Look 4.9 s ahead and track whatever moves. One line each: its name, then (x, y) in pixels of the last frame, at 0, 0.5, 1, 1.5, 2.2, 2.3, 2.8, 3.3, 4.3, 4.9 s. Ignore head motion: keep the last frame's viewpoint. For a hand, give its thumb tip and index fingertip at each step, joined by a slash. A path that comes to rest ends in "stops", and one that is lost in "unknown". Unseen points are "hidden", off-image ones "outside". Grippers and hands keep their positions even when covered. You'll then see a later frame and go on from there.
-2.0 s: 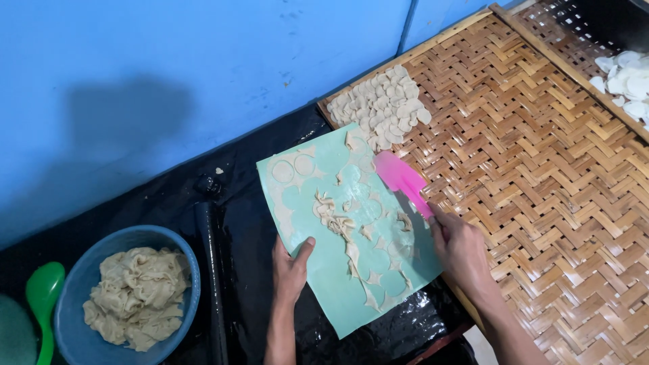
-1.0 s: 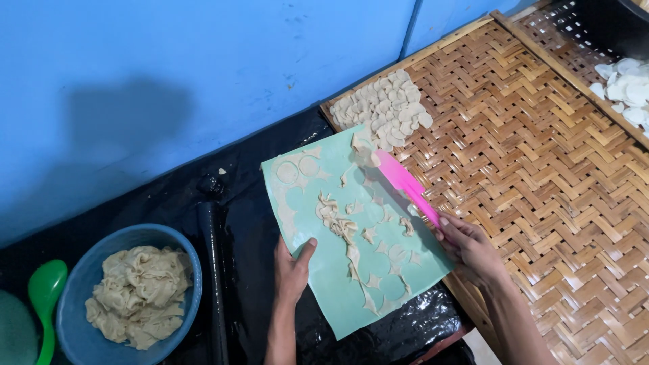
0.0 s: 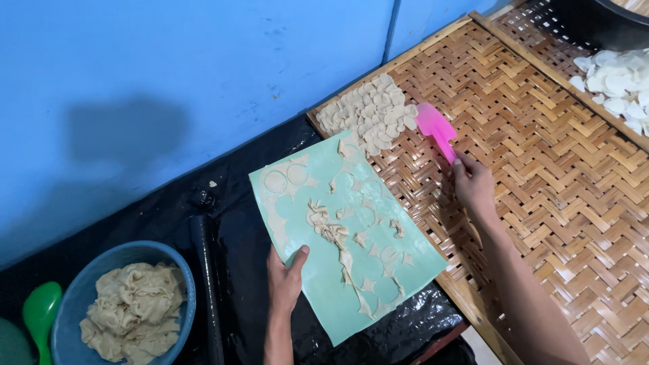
pink spatula: (439, 130) (408, 150) (341, 186) (335, 193) (328, 193) (330, 191) (378, 161) (434, 119) (328, 196) (316, 196)
round dough slice: (297, 173) (297, 173) (297, 173) (297, 173) (296, 176) (297, 175) (349, 138) (408, 100) (396, 108) (396, 108)
right hand: (456, 161)/(453, 152) (433, 192)/(431, 171) (378, 222)/(370, 202) (368, 225)/(364, 210) (360, 227)/(352, 215) (365, 227)/(358, 213) (410, 203)/(404, 193) (457, 151)/(456, 145) (373, 229)/(363, 207) (355, 231)/(346, 208)

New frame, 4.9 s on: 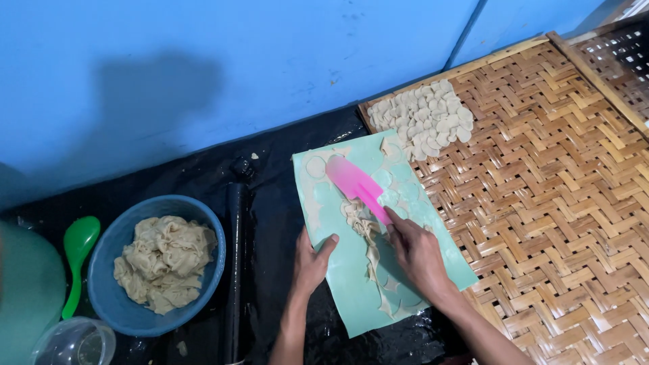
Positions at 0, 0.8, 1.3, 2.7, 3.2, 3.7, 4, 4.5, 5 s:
pink spatula: (360, 187) (355, 189) (377, 178) (442, 81) (432, 86) (444, 80) (463, 67) (459, 60) (459, 62)
round dough slice: (315, 166) (321, 165) (348, 150) hidden hidden hidden hidden hidden hidden
right hand: (392, 230)/(387, 205) (387, 229)/(382, 212) (407, 221)/(397, 209) (454, 122)/(457, 116) (453, 121)/(453, 113) (454, 116)/(454, 113) (474, 104)/(472, 101) (476, 96)/(475, 92) (479, 96)/(482, 91)

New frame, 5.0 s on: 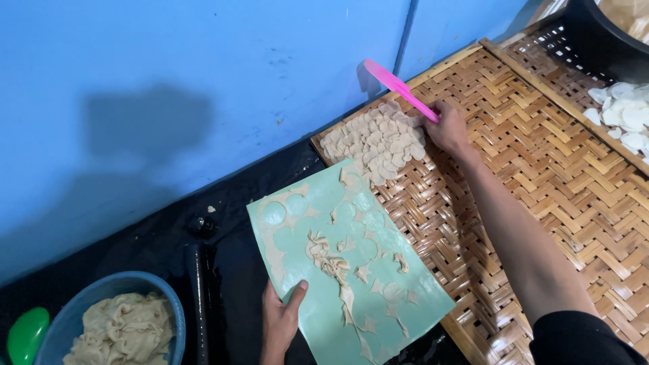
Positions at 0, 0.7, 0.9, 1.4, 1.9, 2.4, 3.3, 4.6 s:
pink spatula: (399, 87) (401, 101) (372, 148) (391, 195) (374, 192) (383, 189) (375, 199) (385, 189)
left hand: (304, 282)/(296, 269) (305, 283)/(296, 267) (304, 284)/(291, 263) (303, 286)/(284, 263) stops
right hand: (424, 117)/(426, 110) (419, 129)/(425, 130) (404, 187)/(408, 190) (425, 226)/(423, 214) (409, 227)/(406, 214) (418, 225)/(416, 214) (409, 230)/(405, 221) (418, 227)/(416, 215)

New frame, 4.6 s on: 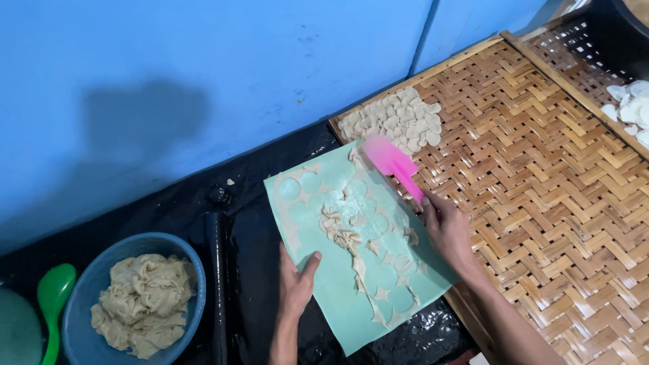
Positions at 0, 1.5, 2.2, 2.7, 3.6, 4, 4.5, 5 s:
mint green plastic sheet: (357, 244) (304, 280) (298, 270) (296, 260) (289, 247) stops
pink spatula: (396, 165) (348, 213) (347, 218) (351, 235) (358, 279) (365, 251) (312, 336) (316, 264)
dough scraps: (344, 237) (344, 237) (344, 237) (344, 237) (285, 248) (287, 256) (286, 256) (276, 245)
left hand: (318, 255)/(294, 231) (262, 295)/(221, 270) (253, 283)/(221, 264) (249, 271)/(221, 250) (245, 262)/(214, 244) stops
right hand: (426, 202)/(424, 192) (378, 228)/(381, 221) (390, 249)/(377, 228) (394, 268)/(387, 246) (404, 320)/(393, 296) (412, 292)/(400, 266) (367, 359)/(351, 334) (385, 290)/(352, 266)

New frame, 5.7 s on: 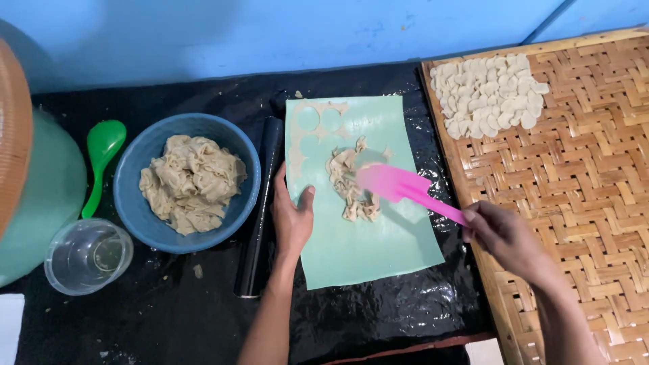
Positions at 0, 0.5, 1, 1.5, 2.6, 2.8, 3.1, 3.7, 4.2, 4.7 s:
mint green plastic sheet: (358, 190) (359, 193) (360, 195) (360, 195) (370, 221) (370, 223) (368, 222) (363, 214) (365, 217) (366, 202)
pink spatula: (408, 189) (422, 169) (391, 183) (418, 177) (396, 157) (388, 135) (350, 161) (419, 154) (414, 149) (396, 220)
dough scraps: (353, 185) (351, 186) (353, 185) (351, 209) (351, 209) (351, 209) (354, 212) (358, 199) (358, 199) (363, 222)
left hand: (311, 190)/(286, 163) (312, 192)/(287, 165) (312, 193)/(289, 165) (313, 194)/(288, 165) (324, 205)/(305, 173) (326, 206)/(306, 173) (322, 203)/(290, 169) (313, 244)/(278, 207) (306, 252)/(285, 225) (304, 238)/(290, 219)
right hand: (464, 218)/(462, 230) (454, 214)/(452, 199) (447, 232)/(429, 195) (456, 225)/(452, 204) (438, 188)/(427, 170) (425, 165)/(417, 147) (395, 171)/(381, 158) (457, 186)/(451, 168) (448, 180)/(443, 161) (464, 256)/(433, 224)

